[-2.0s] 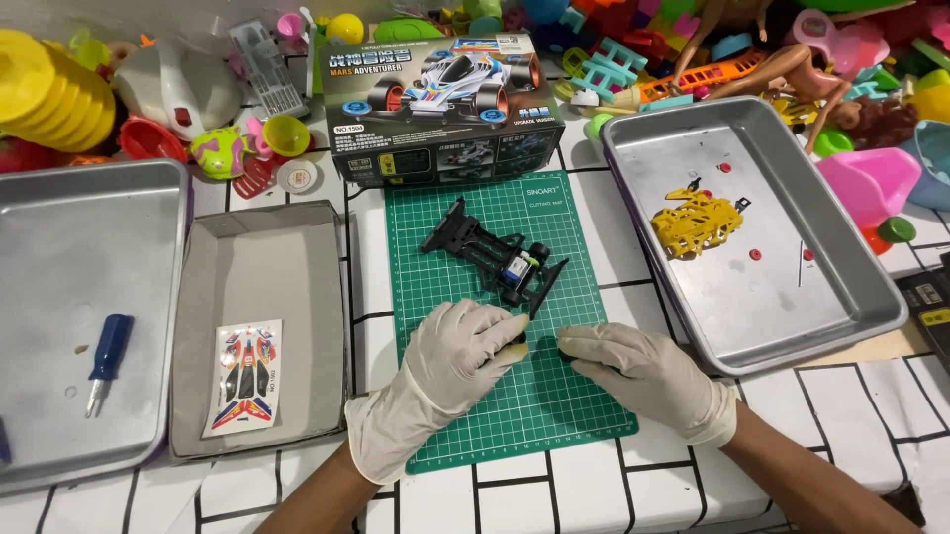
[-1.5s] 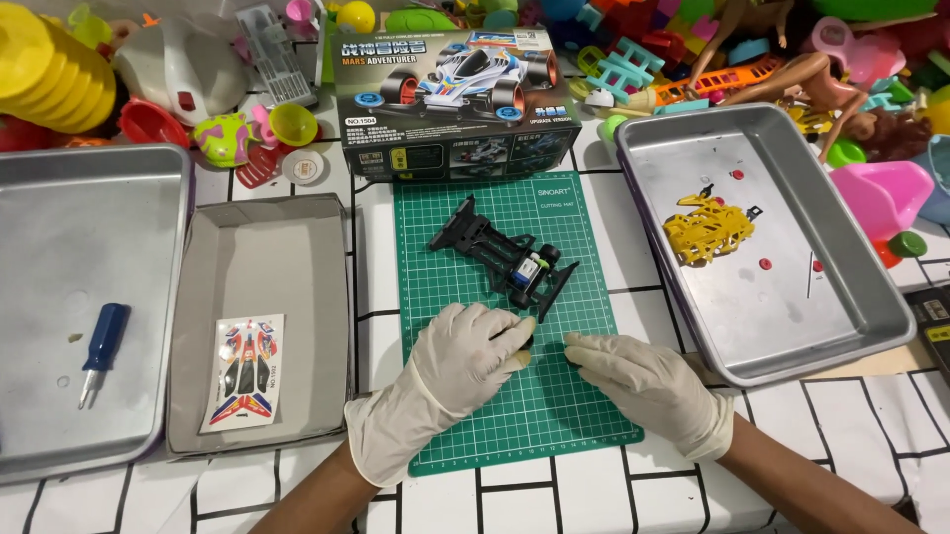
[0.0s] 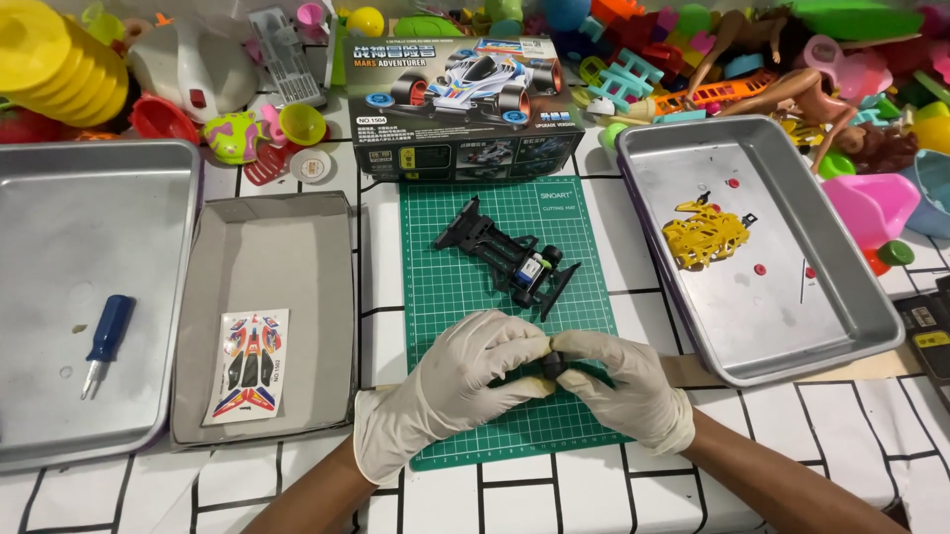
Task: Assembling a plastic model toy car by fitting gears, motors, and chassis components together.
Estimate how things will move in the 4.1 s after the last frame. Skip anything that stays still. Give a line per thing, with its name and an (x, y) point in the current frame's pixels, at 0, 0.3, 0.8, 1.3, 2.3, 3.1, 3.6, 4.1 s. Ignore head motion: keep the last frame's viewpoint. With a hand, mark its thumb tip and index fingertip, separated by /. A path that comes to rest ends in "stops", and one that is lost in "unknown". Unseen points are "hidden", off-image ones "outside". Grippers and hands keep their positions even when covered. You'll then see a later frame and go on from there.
small black wheel: (555, 363) (558, 369) (556, 371) (562, 372) (571, 384) (564, 383) (564, 382) (559, 368)
left hand: (555, 382)/(549, 347) (554, 385)/(560, 346) (551, 384)/(554, 357) (555, 380)/(560, 349) (565, 390)/(570, 362) (555, 393)/(561, 366) (550, 388)/(558, 367) (551, 375)/(552, 320)
right hand: (563, 374)/(566, 341) (562, 378)/(570, 345) (564, 383)/(567, 354) (561, 377)/(567, 344) (573, 396)/(567, 368) (565, 391)/(563, 367) (564, 389)/(565, 371) (566, 377)/(564, 346)

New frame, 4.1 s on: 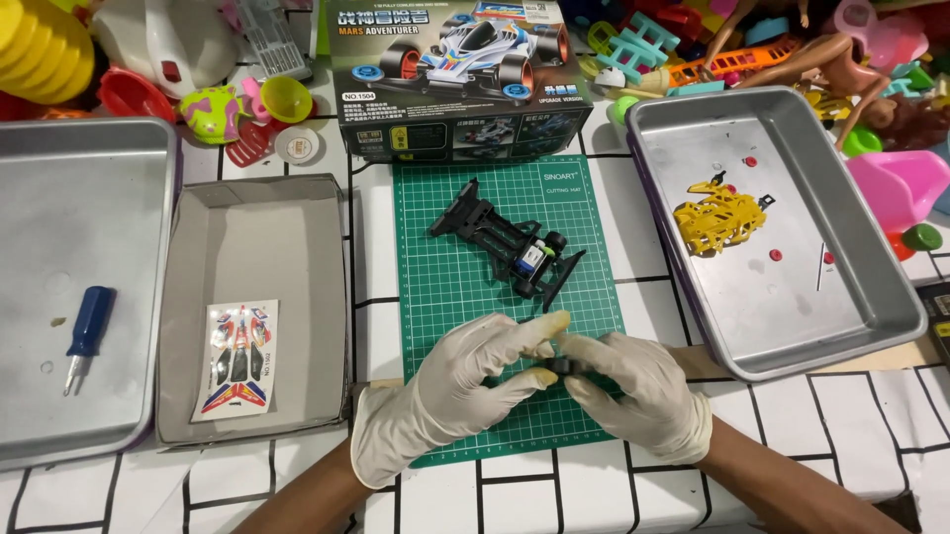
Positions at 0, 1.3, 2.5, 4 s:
small black wheel: hidden (550, 356) (552, 359) (566, 369)
left hand: (553, 375)/(555, 318) (550, 373)/(554, 333) (550, 381)/(560, 338) (555, 376)/(557, 351)
right hand: (568, 374)/(567, 342) (568, 366)/(572, 372) (566, 368)/(563, 351) (567, 369)/(574, 345)

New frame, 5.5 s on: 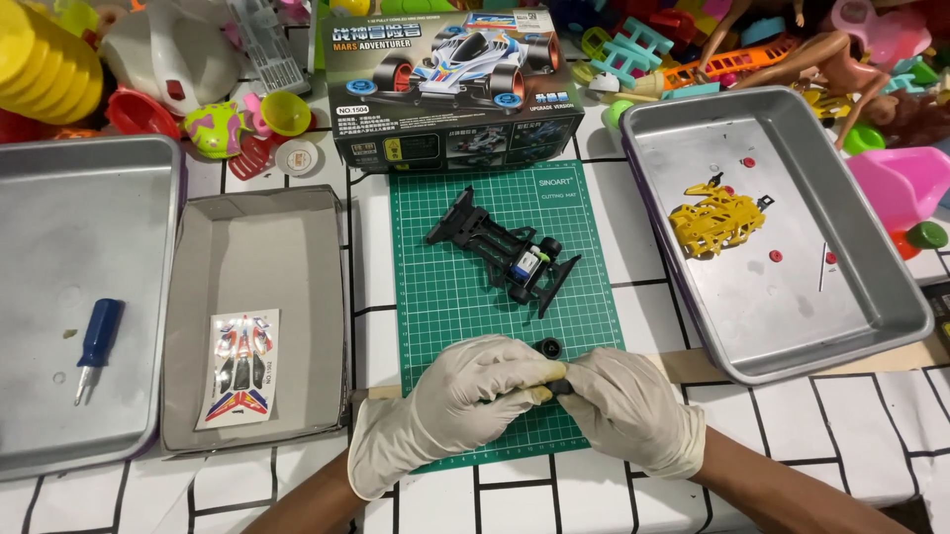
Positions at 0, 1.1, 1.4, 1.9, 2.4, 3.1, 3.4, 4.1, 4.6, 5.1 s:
small black wheel: (560, 387) (503, 331) (512, 324) (506, 320) (520, 337) (525, 341) (520, 337) hidden hidden hidden
thin metal axle rod: (822, 268) (822, 268) (836, 258) (708, 295) (538, 343) (538, 352) (536, 349) (541, 345) stops
left hand: (551, 392)/(557, 368) (518, 340)/(501, 314) (516, 333)/(512, 301) (514, 340)/(500, 293) (533, 353)/(529, 315) (521, 339)/(529, 316) (526, 341)/(523, 319) (519, 348)/(524, 322) (522, 351)/(525, 325) (524, 358)/(525, 332)
right hand: (563, 394)/(564, 376) (828, 274)/(844, 280) (843, 275)/(839, 282) (696, 247)/(685, 212) (563, 337)/(555, 331) (566, 353)/(553, 340) (564, 357)/(556, 340) (571, 352)/(560, 333) (574, 351)/(558, 336) (581, 346)/(555, 338)

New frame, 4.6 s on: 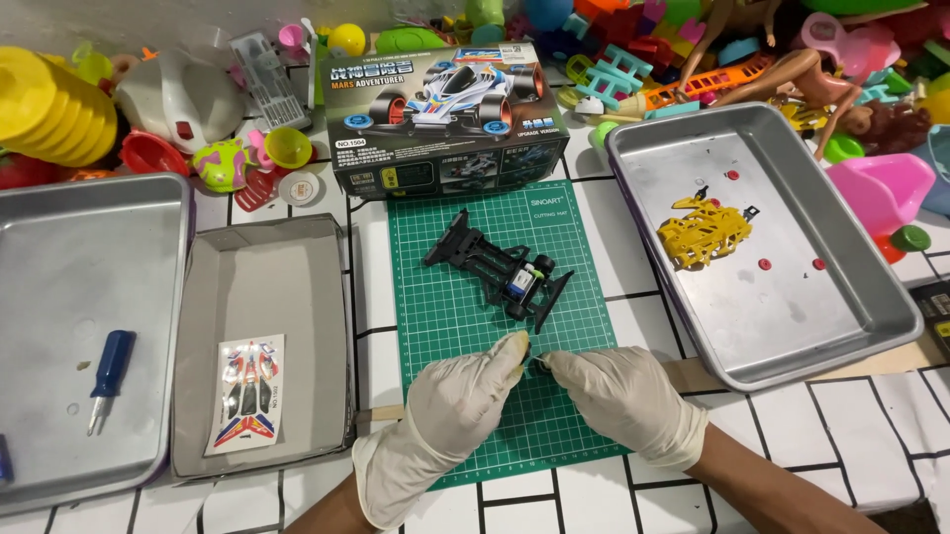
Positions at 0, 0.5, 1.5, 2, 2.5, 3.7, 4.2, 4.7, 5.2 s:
black toy car chassis with motor: (497, 268) (497, 268) (497, 268) (512, 264) (525, 283) (518, 277) (517, 277) (539, 296) (535, 307)
small black wheel: hidden hidden hidden (622, 302) (615, 305) (612, 314) (610, 315) (611, 306) (596, 306)
thin metal axle rod: (534, 357) (536, 357) hidden hidden (588, 296) (572, 301) (572, 298) (576, 298) (581, 298)
left hand: (517, 365)/(518, 338) (519, 372)/(518, 346) (554, 380)/(559, 349) (494, 332)/(524, 289) (537, 345)/(484, 264) (507, 332)/(481, 265) (501, 329)/(480, 267) (549, 366)/(501, 261) (527, 306)/(527, 269)
right hand: (569, 363)/(551, 348) (574, 357)/(549, 351) (563, 374)/(554, 349) (608, 312)/(634, 307) (594, 312)/(590, 286) (596, 324)/(592, 308) (600, 321)/(589, 307) (597, 311)/(603, 303) (599, 326)/(606, 308)

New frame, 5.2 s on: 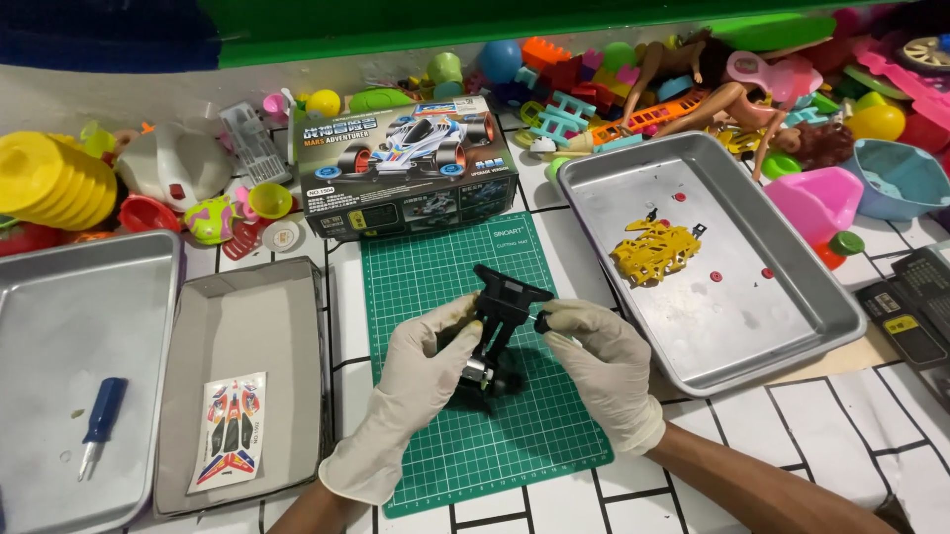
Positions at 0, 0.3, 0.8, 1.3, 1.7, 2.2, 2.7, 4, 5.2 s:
black toy car chassis with motor: (496, 329) (486, 352) (503, 382) (501, 395) (505, 394) (472, 345) (457, 346) (506, 397) (507, 394)
small black wheel: (515, 383) (515, 383) (515, 383) (515, 383) (515, 383) (515, 383) (512, 381) (545, 323) (527, 358)
small black wheel: (542, 322) (534, 326) (544, 330) (540, 341) (539, 344) (508, 332) hidden hidden hidden
left hand: (482, 327)/(483, 294) (482, 329)/(485, 298) (500, 360)/(496, 325) (495, 358)/(501, 353) (507, 375)/(506, 360) (468, 334)/(457, 310) (486, 382)/(451, 319) (524, 429)/(511, 358) (522, 430)/(512, 365)
right hand: (547, 341)/(550, 323) (544, 339)/(544, 328) (548, 349)/(550, 337) (547, 349)/(575, 363) (551, 356)/(547, 341) (530, 378)/(514, 338) (516, 391)/(511, 362) (541, 335)/(543, 319) (536, 359)/(524, 353)

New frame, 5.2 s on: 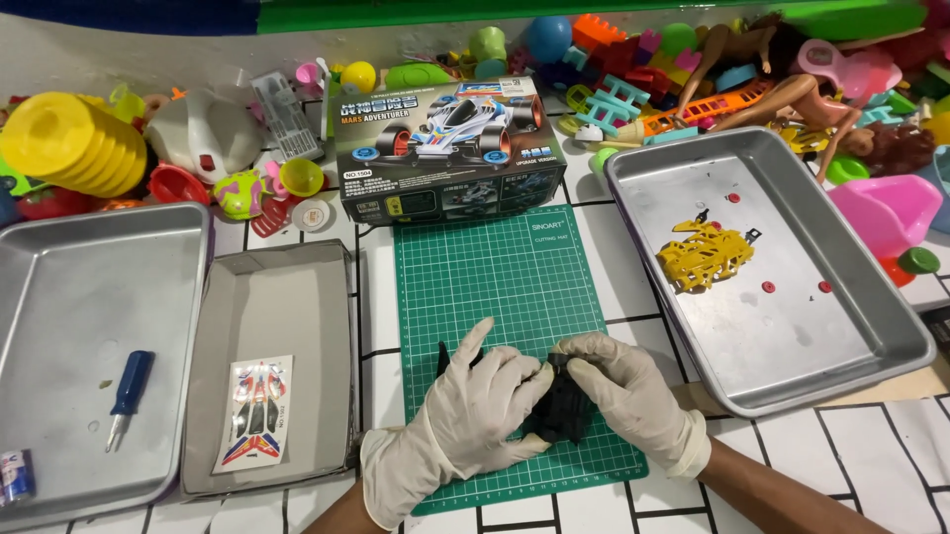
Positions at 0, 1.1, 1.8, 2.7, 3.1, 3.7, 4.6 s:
black toy car chassis with motor: (540, 400) (540, 368) (529, 394) (573, 355) (519, 318) (504, 295) (474, 298)
small black wheel: (560, 360) hidden (587, 351) (604, 316) (511, 263) (475, 252) (435, 304)
small black wheel: hidden hidden (575, 431) (632, 308) (570, 293) (533, 259) (435, 265)
small black plastic clip: (753, 236) (753, 236) (753, 236) (753, 236) (753, 236) (750, 245) (679, 295)
left hand: (553, 438)/(547, 370) (560, 392)/(544, 334) (517, 482)/(487, 322) (533, 397)/(537, 324) (474, 331)/(487, 313) (484, 341)/(477, 285) (443, 303)/(478, 293)
right hand: (572, 365)/(558, 357) (542, 411)/(558, 319) (562, 447)/(597, 348) (614, 344)/(610, 300) (686, 306)/(686, 263) (769, 268)/(743, 241) (679, 301)/(655, 281)

